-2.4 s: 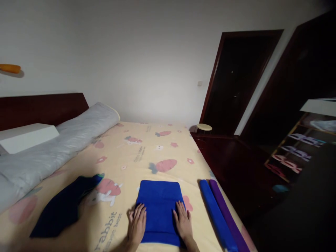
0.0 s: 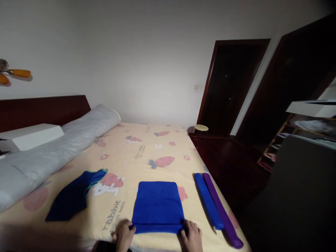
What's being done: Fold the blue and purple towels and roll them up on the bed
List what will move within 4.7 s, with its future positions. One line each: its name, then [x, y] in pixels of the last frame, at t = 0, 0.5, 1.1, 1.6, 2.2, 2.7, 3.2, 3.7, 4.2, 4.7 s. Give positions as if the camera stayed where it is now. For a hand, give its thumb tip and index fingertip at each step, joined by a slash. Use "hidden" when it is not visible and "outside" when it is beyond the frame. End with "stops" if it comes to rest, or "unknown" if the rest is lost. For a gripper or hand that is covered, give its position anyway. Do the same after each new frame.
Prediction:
left hand: [132, 228]/[133, 226] [145, 227]/[151, 221] [154, 228]/[155, 220] [151, 224]/[156, 218] [152, 221]/[155, 217] [145, 218]/[146, 207] [147, 212]/[148, 201] [150, 208]/[152, 198] [151, 209]/[156, 200] [151, 204]/[154, 197]
right hand: [183, 228]/[182, 223] [180, 230]/[173, 222] [165, 225]/[161, 225] [167, 224]/[163, 223] [166, 221]/[163, 216] [171, 214]/[172, 206] [167, 208]/[168, 200] [162, 207]/[161, 199] [159, 209]/[155, 201] [168, 203]/[167, 196]

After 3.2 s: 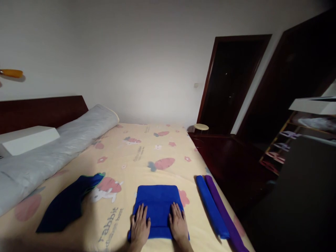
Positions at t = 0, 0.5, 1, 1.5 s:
left hand: [146, 219]/[147, 207] [149, 215]/[151, 204] [150, 215]/[156, 205] [150, 210]/[153, 203]
right hand: [167, 214]/[169, 205] [162, 214]/[161, 204] [159, 215]/[154, 206] [169, 208]/[167, 200]

